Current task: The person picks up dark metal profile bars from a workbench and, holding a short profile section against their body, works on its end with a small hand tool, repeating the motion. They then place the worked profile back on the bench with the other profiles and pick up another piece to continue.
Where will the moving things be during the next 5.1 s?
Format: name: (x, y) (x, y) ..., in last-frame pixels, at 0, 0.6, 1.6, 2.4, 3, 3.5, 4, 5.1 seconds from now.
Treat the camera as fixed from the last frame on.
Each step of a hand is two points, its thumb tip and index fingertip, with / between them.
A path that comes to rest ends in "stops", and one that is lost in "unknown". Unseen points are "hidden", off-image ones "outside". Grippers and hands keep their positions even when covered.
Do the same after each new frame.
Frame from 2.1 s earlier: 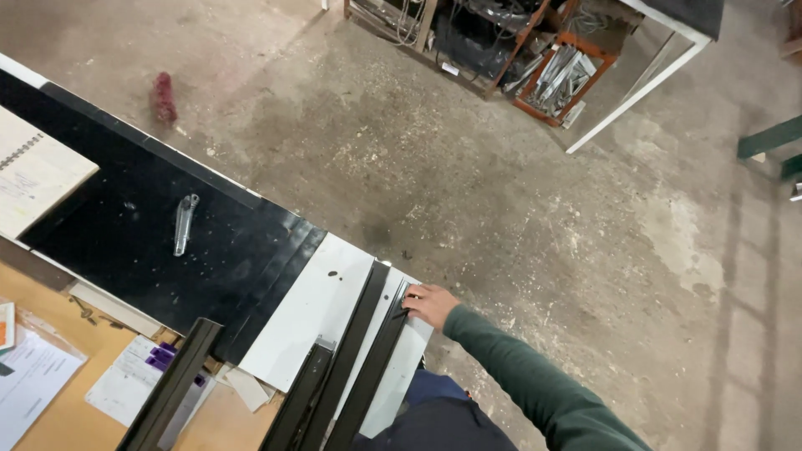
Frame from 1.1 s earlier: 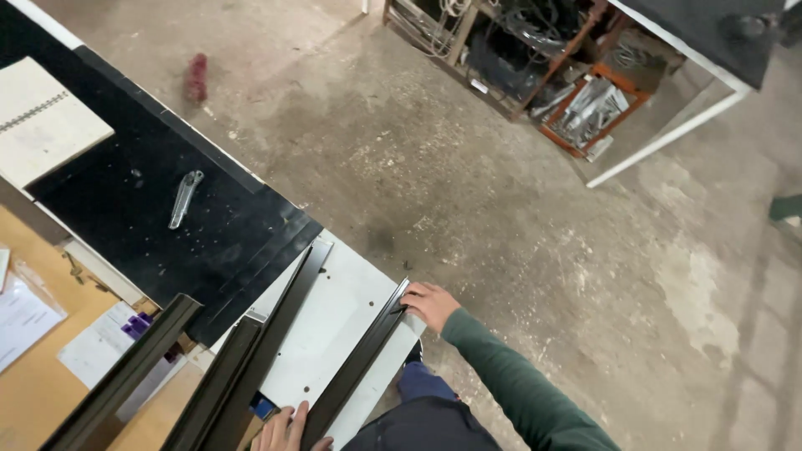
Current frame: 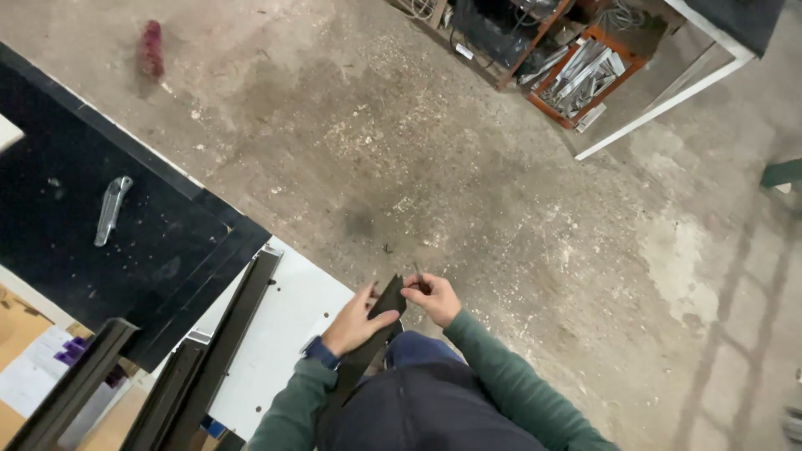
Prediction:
dark mitred metal profile bar: (351, 366) (361, 383) (358, 384) (360, 374) (338, 397) (327, 413) (317, 435) outside
small thin metal blade tool: (419, 276) (438, 357) (433, 306) (410, 338) (407, 311) (396, 354) (428, 330) (358, 300)
left hand: (389, 323)/(370, 288) (400, 346)/(416, 321) (402, 341)/(419, 316) (393, 337)/(408, 310) (390, 346)/(402, 312) (386, 361)/(396, 317) (395, 371)/(404, 327) (317, 345)/(302, 325)
right hand: (406, 294)/(405, 288) (442, 360)/(437, 345) (435, 320)/(434, 315) (424, 327)/(421, 324) (424, 325)/(421, 319) (417, 344)/(410, 339) (415, 357)/(430, 324) (363, 292)/(358, 295)

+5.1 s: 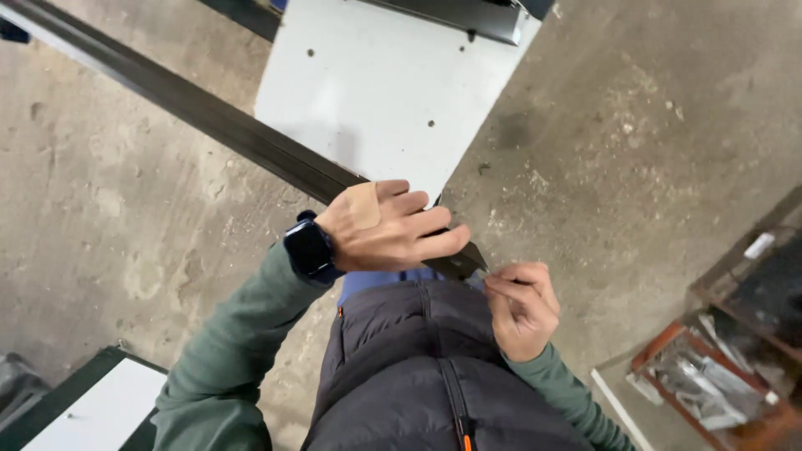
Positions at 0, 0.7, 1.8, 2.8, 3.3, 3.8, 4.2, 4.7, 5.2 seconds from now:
dark mitred metal profile bar: (226, 125) (158, 164) (88, 135) (104, 164) (113, 171) (131, 170) (120, 165) (130, 170) (134, 142)
small thin metal blade tool: (480, 278) (472, 300) (431, 294) (481, 315) (500, 309) (443, 288) (450, 316) (433, 308) (445, 242)
left hand: (427, 248)/(457, 232) (416, 296)/(420, 258) (393, 293)/(387, 245) (395, 311)/(401, 264) (396, 313)/(401, 275) (385, 279)/(388, 272) (377, 272)/(371, 278) (378, 270)/(375, 274) (384, 269)/(381, 283)
right hand: (489, 283)/(489, 283) (484, 295)/(485, 307) (453, 294)/(450, 295) (490, 318)/(492, 316) (496, 321)/(498, 315) (459, 305)/(456, 301) (460, 312)/(454, 308) (460, 310)/(451, 302) (444, 256)/(430, 235)

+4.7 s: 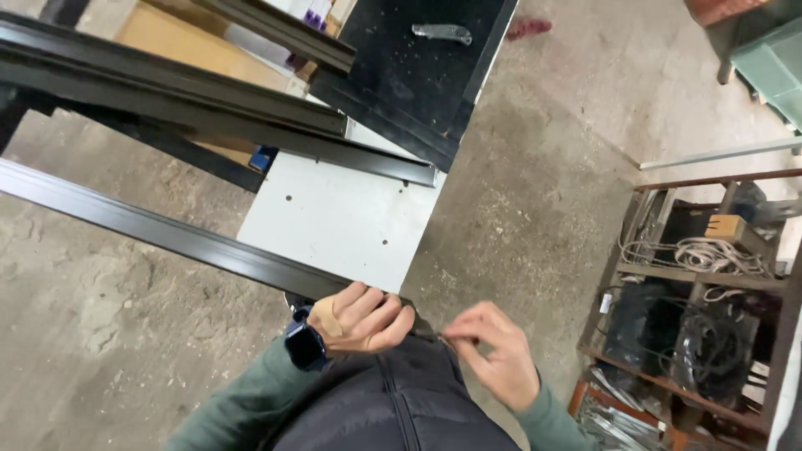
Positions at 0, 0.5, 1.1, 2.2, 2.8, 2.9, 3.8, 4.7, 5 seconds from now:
dark mitred metal profile bar: (188, 242) (187, 219) (199, 196) (205, 203) (202, 206) (201, 205) (196, 201) (204, 190) (189, 191)
small thin metal blade tool: (437, 336) (431, 284) (433, 270) (418, 317) (404, 297) (411, 302) (408, 295) (466, 340) (461, 334)
left hand: (398, 304)/(408, 301) (398, 306)/(407, 312) (398, 277)/(414, 258) (350, 280)/(367, 259) (348, 282)/(363, 262) (347, 280)/(363, 262) (348, 280)/(362, 261) (346, 277)/(371, 251) (376, 285)/(373, 255)
right hand: (458, 332)/(452, 326) (433, 294)/(416, 281) (417, 287)/(410, 281) (435, 321)/(432, 313) (428, 313)/(423, 300) (428, 312)/(423, 299) (421, 303)/(419, 293) (482, 332)/(453, 333) (476, 339)/(457, 329)

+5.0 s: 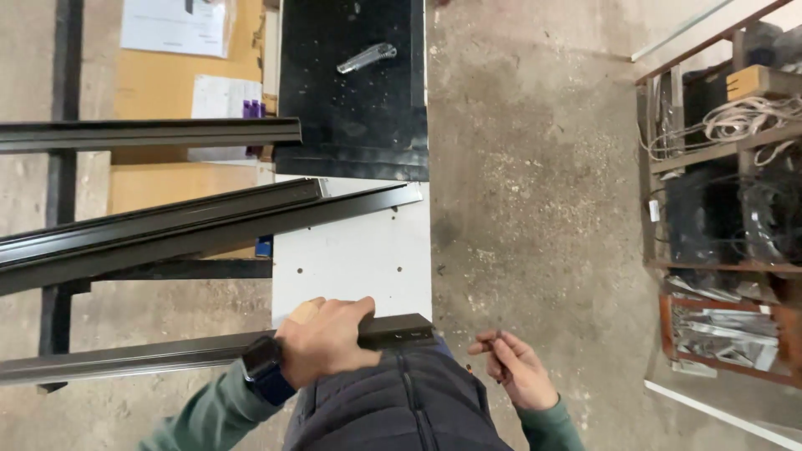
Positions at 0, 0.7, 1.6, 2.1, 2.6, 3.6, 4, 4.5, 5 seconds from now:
dark mitred metal profile bar: (175, 355) outside (239, 325) (236, 324) (280, 324) (270, 347) (270, 336) (275, 345) (270, 343)
small thin metal blade tool: (489, 338) hidden hidden hidden (501, 327) (486, 370) (487, 367) (489, 374) (460, 340)
left hand: (375, 350)/(364, 321) outside (175, 331)/(156, 346) (394, 322)/(379, 280) (463, 338)/(447, 297) (468, 376)/(446, 320) stops
right hand: (503, 338)/(483, 335) (425, 397)/(413, 373) (403, 318)/(395, 290) (436, 296)/(433, 269) (514, 334)/(511, 329) (494, 363)/(492, 365) (501, 367)/(495, 364) (507, 370)/(501, 366) (490, 348)/(483, 342)

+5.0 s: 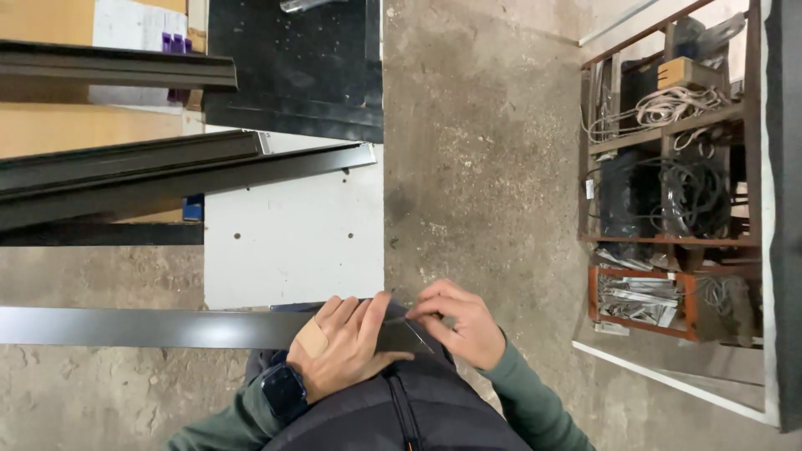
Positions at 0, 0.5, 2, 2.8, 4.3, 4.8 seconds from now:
dark mitred metal profile bar: (175, 330) (174, 322) (170, 325) (178, 330) (178, 324) (166, 312)
small thin metal blade tool: (401, 319) (417, 335) (418, 332) (427, 351) (439, 307) (448, 309)
left hand: (405, 358)/(383, 292) (403, 355)/(380, 290) (400, 352)/(377, 294) (400, 352)/(379, 293) (379, 329)/(380, 306) (392, 334)/(382, 286)
right hand: (431, 327)/(425, 320) (438, 331)/(431, 326) (434, 325)/(427, 321) (443, 345)/(440, 340) (413, 338)/(415, 292) (451, 326)/(439, 299)

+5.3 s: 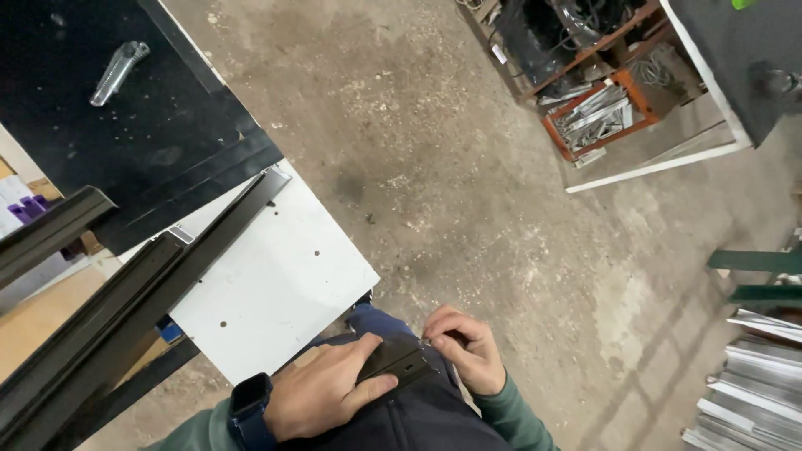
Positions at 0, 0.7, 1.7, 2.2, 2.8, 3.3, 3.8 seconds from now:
dark mitred metal profile bar: (388, 363) (388, 370) (388, 364) (387, 370) (381, 364) (352, 366) (341, 371)
small thin metal blade tool: (425, 342) (426, 353) (418, 359) (417, 355) (404, 340) (419, 348) (394, 363)
left hand: (393, 377)/(373, 350) (387, 381)/(370, 360) (380, 374)/(372, 364) (378, 377)/(371, 364) (371, 376)/(365, 360) (353, 391)/(344, 326) (344, 393)/(333, 328)
right hand: (434, 342)/(432, 341) (436, 347)/(435, 343) (431, 353)/(440, 348) (430, 350)/(458, 355) (424, 345)/(442, 347) (427, 346)/(440, 334) (405, 352)/(423, 338)

